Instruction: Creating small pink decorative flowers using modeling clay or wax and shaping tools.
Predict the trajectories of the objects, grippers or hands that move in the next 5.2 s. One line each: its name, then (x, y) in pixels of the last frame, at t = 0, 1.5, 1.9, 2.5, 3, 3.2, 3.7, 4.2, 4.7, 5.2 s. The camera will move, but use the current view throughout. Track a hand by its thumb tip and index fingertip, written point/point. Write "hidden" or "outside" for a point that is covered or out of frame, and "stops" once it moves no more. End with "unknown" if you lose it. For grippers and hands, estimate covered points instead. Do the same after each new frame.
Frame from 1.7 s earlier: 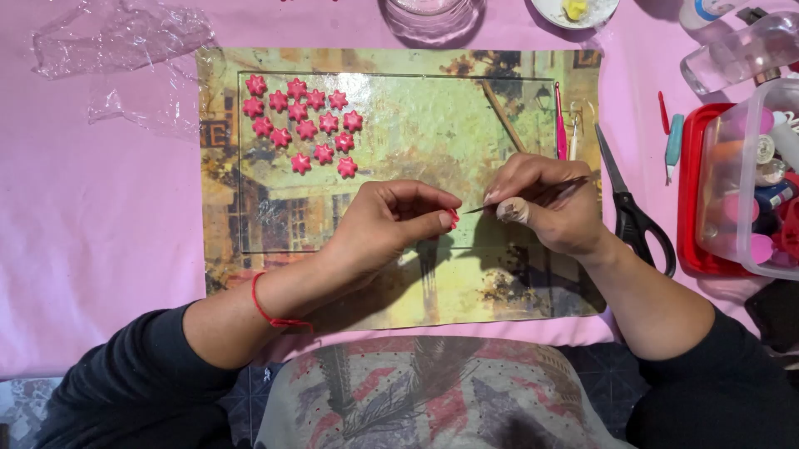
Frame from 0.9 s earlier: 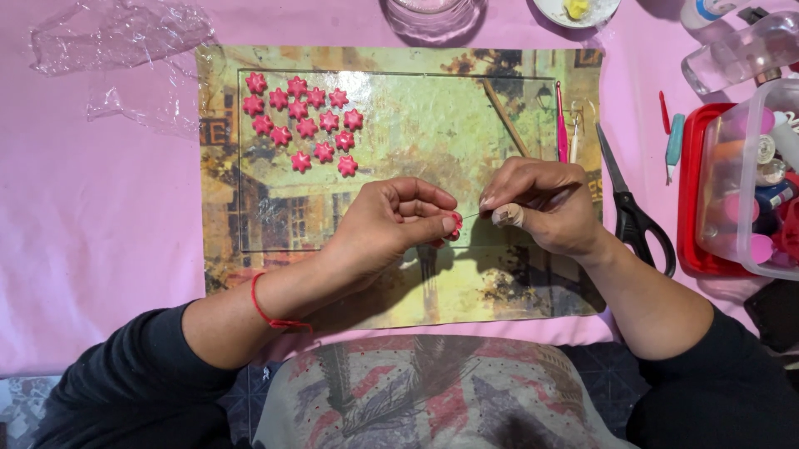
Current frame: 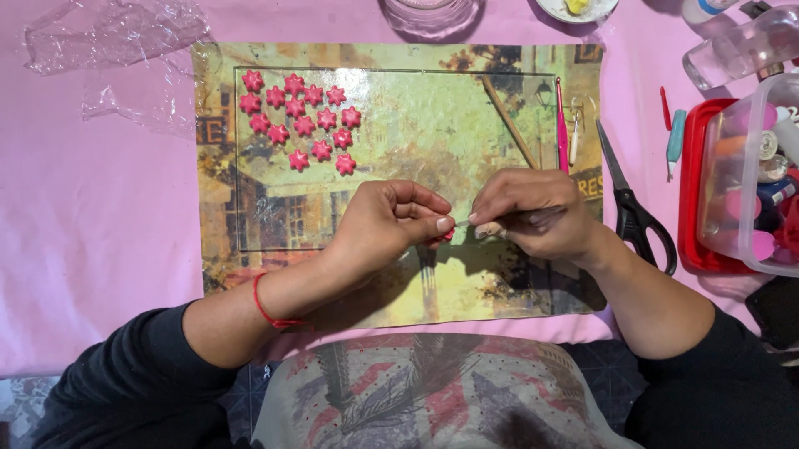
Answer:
pink clay flower: (446, 234) (446, 202) (449, 209) (455, 208) (452, 210) (456, 210) (455, 210) (442, 202) (430, 194) (430, 194)
metal utility knife blade: (464, 223) (561, 176) (522, 182) (512, 188) (507, 188) (512, 183) (506, 186) (684, 144) (656, 157) (656, 157)
left hand: (446, 222)/(443, 207) (442, 201)/(437, 186) (451, 209)/(440, 191) (453, 212)/(445, 193) (450, 202)/(442, 195) (454, 208)/(454, 196) (452, 210)/(452, 206) (427, 193)/(422, 194) (435, 176)/(432, 179) (409, 153)/(413, 160)
right hand: (470, 228)/(474, 224) (521, 162)/(504, 158) (474, 199)/(479, 163) (465, 196)/(471, 161) (464, 208)/(467, 165) (467, 203)/(471, 159) (460, 212)/(464, 162) (599, 174)/(644, 90) (618, 76)/(614, 58) outside

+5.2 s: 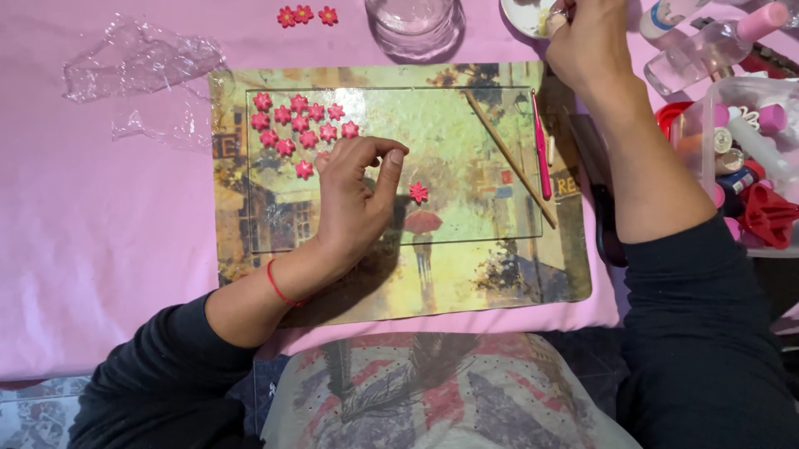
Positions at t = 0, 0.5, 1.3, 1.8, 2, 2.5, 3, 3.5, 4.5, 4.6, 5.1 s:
yellow clay in plastic wrap: (547, 21) (454, 178) (446, 177) (438, 187) (439, 188) (439, 191) (432, 207) (496, 125) (459, 181) (454, 191) (451, 189)
left hand: (399, 154)/(404, 161) (457, 213)/(447, 156) (425, 177)/(415, 182) (429, 191)/(417, 176) (435, 203)/(442, 194) (434, 195)/(436, 194) (398, 179)/(406, 180) (429, 177)/(423, 162) (441, 206)/(420, 147) (447, 210)/(441, 174) (454, 218)/(451, 190)
right hand: (570, 17)/(569, 15) (456, 163)/(457, 163) (450, 190)/(452, 141) (445, 178)/(443, 178) (444, 189)/(444, 176) (438, 192)/(442, 187) (436, 197)/(437, 192) (508, 115)/(507, 106) (469, 180)/(467, 156) (470, 183)/(463, 163) (447, 196)/(450, 177)

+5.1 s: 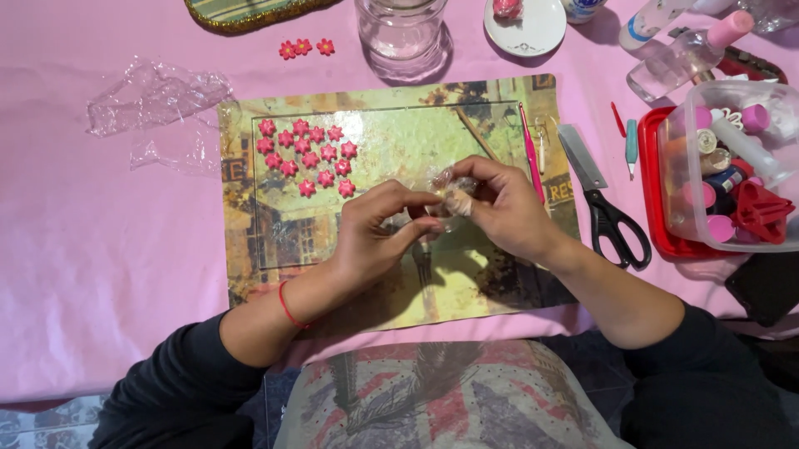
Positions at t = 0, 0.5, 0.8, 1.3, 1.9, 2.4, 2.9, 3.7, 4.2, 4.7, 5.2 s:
yellow clay in plastic wrap: (439, 195) (430, 190) (439, 202) (526, 35) (515, 35) (515, 35) (515, 35) (515, 35) (515, 35) (515, 35) hidden
left hand: (446, 223)/(442, 196) (443, 225)/(448, 212) (450, 238)/(449, 227) (423, 204)/(417, 190) (437, 209)/(423, 177) (425, 193)/(414, 180) (431, 201)/(415, 180) (432, 203)/(418, 184) (425, 199)/(417, 185) (430, 198)/(419, 197) (416, 211)/(421, 201)
right hand: (439, 203)/(442, 186) (441, 191)/(434, 197) (443, 215)/(432, 150) (536, 32)/(536, 23) (457, 172)/(451, 157) (444, 185)/(440, 170) (437, 193)/(433, 177) (438, 192)/(436, 176) (437, 192)/(434, 175) (442, 188)/(441, 170) (449, 179)/(448, 162)

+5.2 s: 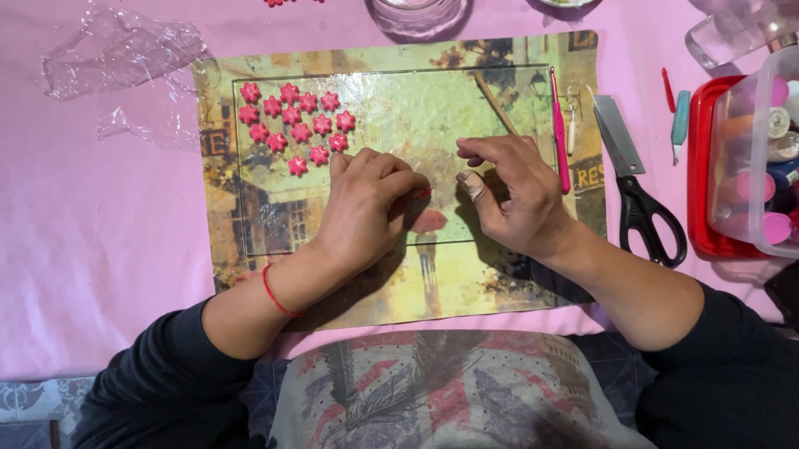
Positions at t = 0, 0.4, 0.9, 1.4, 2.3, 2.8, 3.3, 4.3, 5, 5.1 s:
left hand: (420, 200)/(426, 189) (422, 197)/(427, 191) (422, 199)/(428, 188) (420, 204)/(422, 202) (418, 209)/(417, 203) (418, 208)/(411, 207) (419, 208)/(415, 202) (416, 212)/(418, 210) (418, 213)/(416, 183) (418, 212)/(415, 186)
right hand: (460, 168)/(460, 148) (460, 167)/(460, 146) (460, 168)/(461, 147) (461, 170)/(462, 146) (460, 169)/(462, 146) (460, 168)/(460, 145) (459, 167)/(461, 144) (461, 166)/(462, 146) (528, 133)/(528, 135) (534, 128)/(529, 127)

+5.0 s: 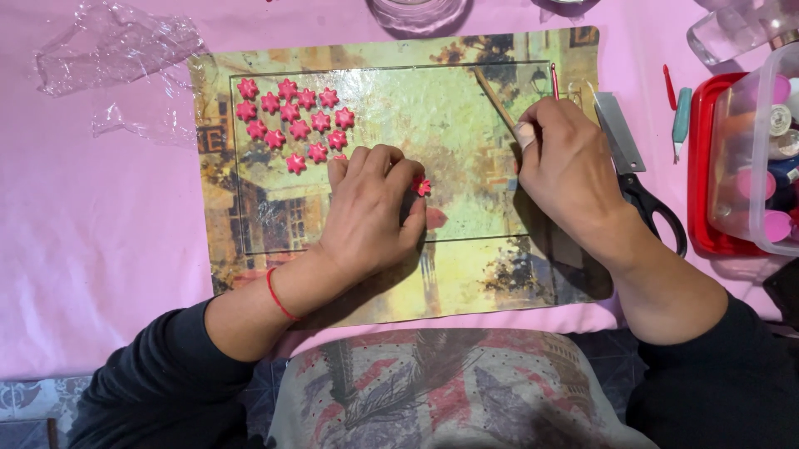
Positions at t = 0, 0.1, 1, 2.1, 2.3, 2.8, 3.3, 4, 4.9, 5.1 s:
wooden modeling stick: (499, 106) (500, 108) (500, 90) (545, 241) (541, 242) (524, 249) (527, 246) (531, 246) (492, 158) (486, 143)
left hand: (418, 209)/(417, 179) (418, 208)/(415, 182) (430, 184)/(431, 175) (430, 195)/(433, 178) (429, 196)/(432, 179) (430, 197)/(432, 180) (429, 196)/(432, 179) (428, 197)/(433, 179) (438, 200)/(434, 182) (438, 197)/(435, 183)
right hand: (530, 129)/(529, 130) (536, 123)/(531, 122) (530, 116)/(531, 108) (504, 247)/(511, 229) (504, 244)/(511, 232) (489, 251)/(497, 237) (487, 245)/(497, 233) (494, 244)/(503, 234) (544, 130)/(536, 126) (485, 142)/(482, 131)

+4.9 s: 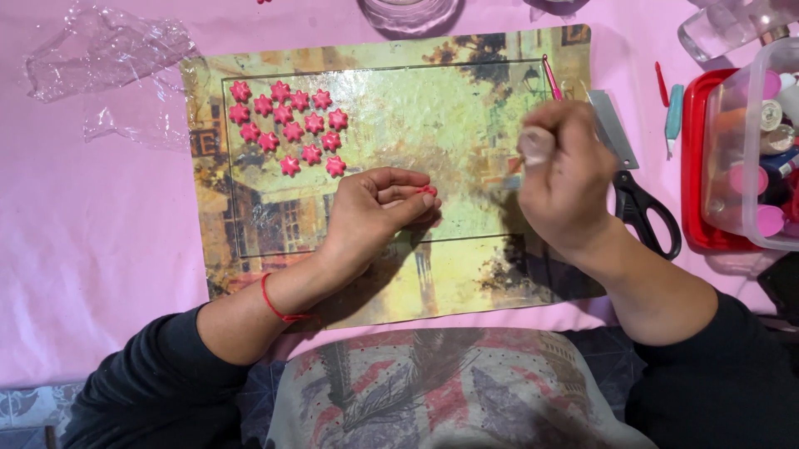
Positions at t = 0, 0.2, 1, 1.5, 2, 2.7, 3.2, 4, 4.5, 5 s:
wooden modeling stick: (487, 158) (480, 143) (463, 127) stops
small white needle tool: (575, 129) (575, 129) (575, 109) (575, 101) (541, 134) (473, 199) (469, 206) (465, 206) stops
left hand: (434, 200)/(430, 183) (433, 198)/(431, 184) (407, 172)/(427, 165) (415, 176)/(429, 167) (432, 200)/(433, 173) (436, 203)/(434, 174) (434, 205)/(430, 176) (436, 206)/(432, 179) (426, 197)/(431, 184) (424, 195)/(430, 185)
right hand: (538, 129)/(530, 126) (479, 142)/(476, 131) (578, 116)/(588, 119) (598, 136)/(594, 103) (516, 154)/(505, 130) (458, 211)/(463, 197) (448, 215)/(452, 203) stops

